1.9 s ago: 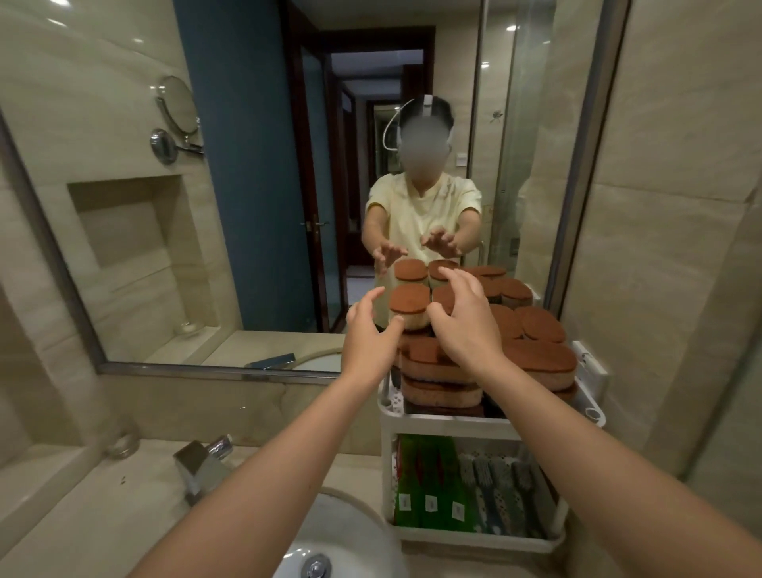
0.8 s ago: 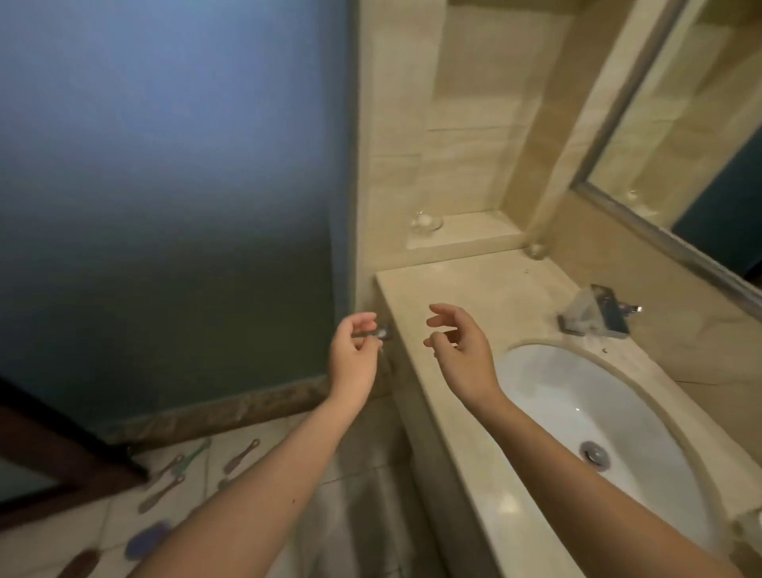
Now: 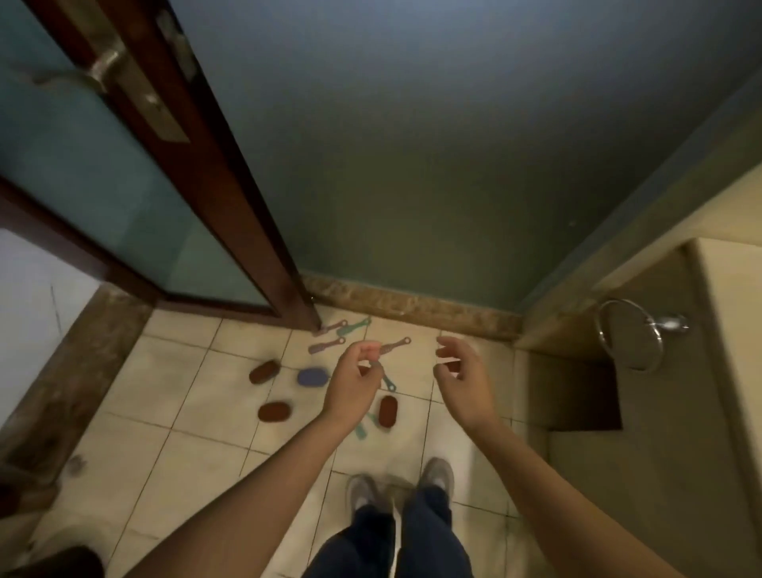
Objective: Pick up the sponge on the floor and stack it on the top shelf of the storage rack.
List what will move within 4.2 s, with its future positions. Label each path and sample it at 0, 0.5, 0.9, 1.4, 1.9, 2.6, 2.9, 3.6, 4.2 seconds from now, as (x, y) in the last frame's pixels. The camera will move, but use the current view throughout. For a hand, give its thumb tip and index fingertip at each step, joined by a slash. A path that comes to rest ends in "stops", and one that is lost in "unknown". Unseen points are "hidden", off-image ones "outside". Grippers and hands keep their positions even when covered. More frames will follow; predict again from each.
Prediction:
pink sponge with brown top: (388, 411) (388, 411) (388, 411) (388, 411) (361, 402) (295, 398) (295, 399) (309, 376) (367, 332)
blue sponge with brown top: (313, 377) (313, 377) (313, 377) (313, 377) (313, 377) (307, 376) (310, 379) (323, 358) (399, 318)
left hand: (380, 366)/(382, 346) (381, 380)/(380, 364) (383, 395)/(382, 386) (378, 406)/(374, 398) (357, 394)/(353, 395) (289, 394)/(286, 396) (290, 394)/(286, 395) (303, 369)/(296, 372) (363, 318)/(358, 319)
right hand: (437, 365)/(434, 339) (418, 380)/(418, 365) (406, 399)/(410, 388) (391, 417)/(398, 402) (364, 399)/(365, 392) (304, 382)/(307, 371) (308, 389)/(313, 367) (330, 349)/(324, 354) (398, 315)/(399, 311)

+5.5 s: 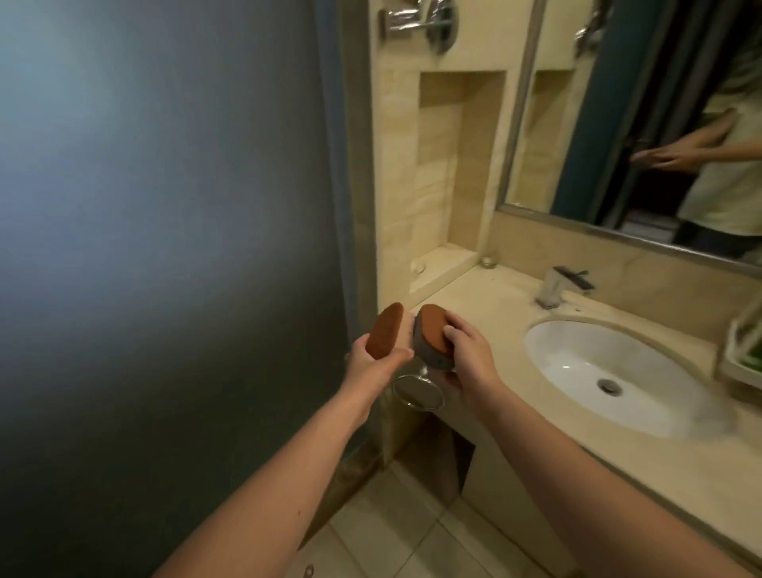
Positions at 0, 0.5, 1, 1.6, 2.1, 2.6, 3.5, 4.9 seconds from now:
pink sponge with brown top: (388, 331) (547, 275) outside outside outside outside outside hidden
blue sponge with brown top: (432, 336) (604, 290) outside outside outside outside outside hidden
left hand: (412, 347)/(381, 334) (562, 287)/(529, 258) outside outside outside outside outside (330, 414)/(325, 395)
right hand: (446, 325)/(443, 308) (576, 289)/(603, 267) outside outside outside outside outside (365, 400)/(350, 383)

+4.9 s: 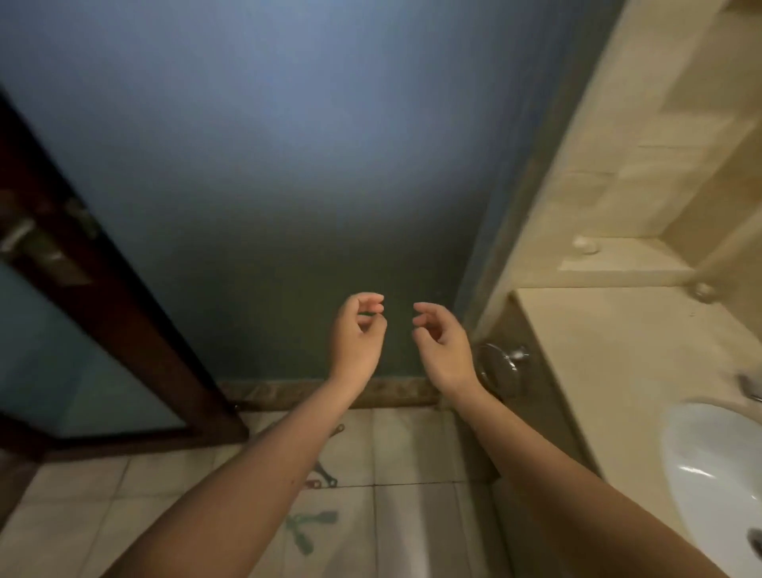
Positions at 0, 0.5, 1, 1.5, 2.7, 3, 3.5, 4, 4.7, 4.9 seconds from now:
gray-blue sponge with smooth brown top: hidden hidden hidden (90, 532) (188, 551) (173, 538) (174, 541) (155, 530) (77, 492) (76, 468)
gray-blue sponge with worn brown top: hidden (185, 504) (185, 504) (185, 504) (185, 504) (185, 504) (182, 509) (155, 495) (90, 440) (100, 417)
left hand: (377, 319)/(382, 302) (163, 411)/(155, 391) (74, 505)/(61, 483) (97, 545)/(81, 534) (187, 554)/(189, 555) (169, 541)/(169, 551) (164, 546)/(167, 551) (140, 536)/(150, 540) (70, 468)/(80, 496) (75, 442)/(79, 468)
right hand: (416, 331)/(412, 307) (217, 398)/(206, 380) (130, 455)/(119, 439) (131, 498)/(123, 488) (194, 538)/(190, 539) (178, 522)/(174, 520) (186, 518)/(181, 498) (154, 510)/(159, 487) (85, 459)/(92, 426) (95, 437)/(106, 400)

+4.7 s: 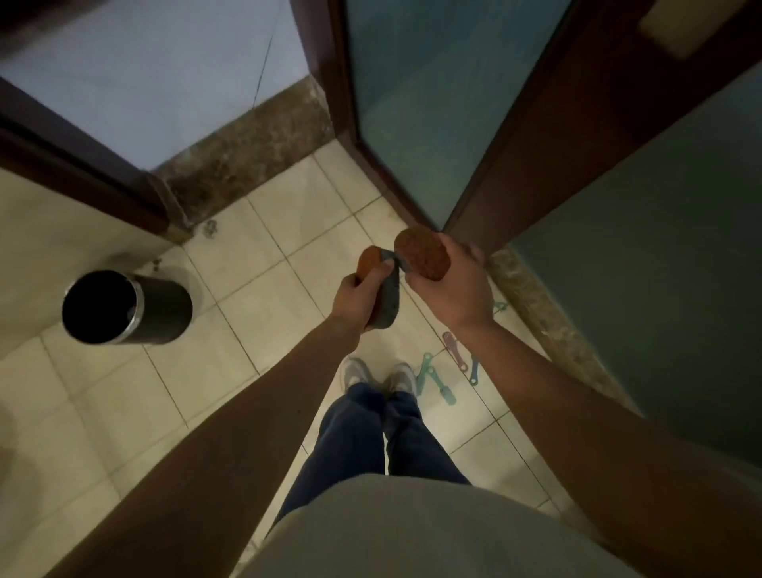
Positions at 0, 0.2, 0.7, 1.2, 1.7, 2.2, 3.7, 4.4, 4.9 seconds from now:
gray-blue sponge with smooth brown top: (379, 286) (404, 286) (525, 309) outside hidden hidden hidden hidden hidden
gray-blue sponge with worn brown top: (423, 254) (462, 263) (650, 340) outside hidden hidden hidden hidden hidden
left hand: (392, 262)/(373, 279) (425, 265)/(399, 275) (579, 314)/(526, 288) outside unknown
right hand: (409, 272)/(431, 237) (445, 285)/(478, 243) (602, 360)/(688, 315) outside unknown

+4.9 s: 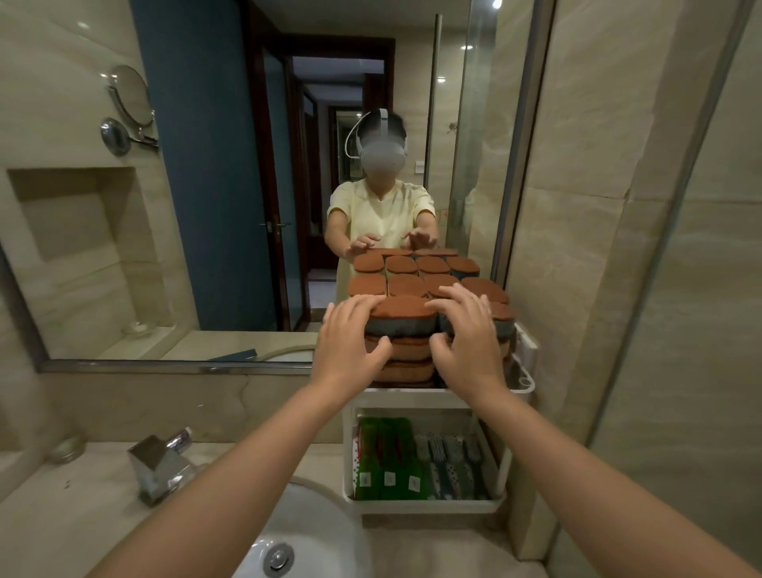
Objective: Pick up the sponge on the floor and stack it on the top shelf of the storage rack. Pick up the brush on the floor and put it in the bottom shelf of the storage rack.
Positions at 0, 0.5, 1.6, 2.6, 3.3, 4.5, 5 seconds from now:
left hand: (387, 334)/(383, 297) (221, 452)/(214, 412) unknown
right hand: (437, 334)/(425, 309) (261, 438)/(243, 409) unknown

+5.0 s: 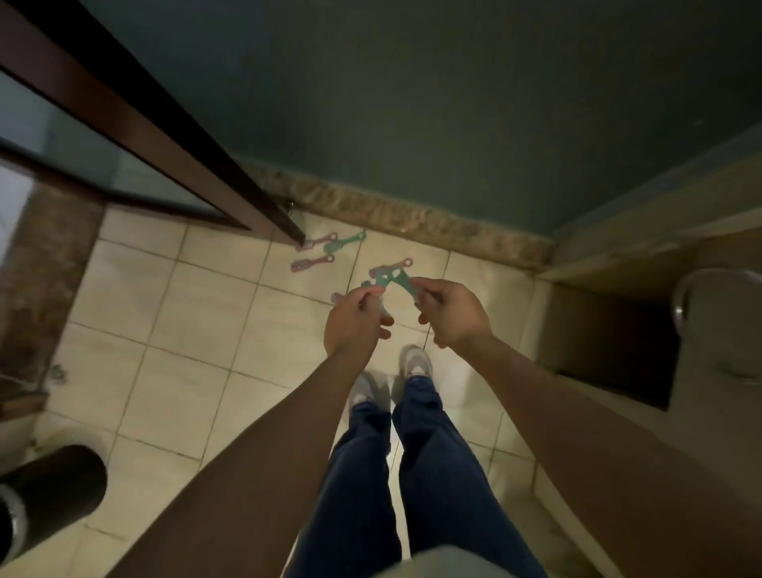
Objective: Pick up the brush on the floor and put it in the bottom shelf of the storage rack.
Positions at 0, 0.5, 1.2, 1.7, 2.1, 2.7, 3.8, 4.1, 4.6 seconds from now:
mint green brush: (374, 296) (463, 181) outside outside hidden hidden hidden hidden hidden
green brush: (405, 282) (562, 207) outside hidden hidden hidden hidden hidden hidden
left hand: (372, 296)/(387, 291) (467, 156)/(477, 179) outside outside unknown
right hand: (424, 291)/(404, 285) (606, 184)/(545, 202) outside unknown

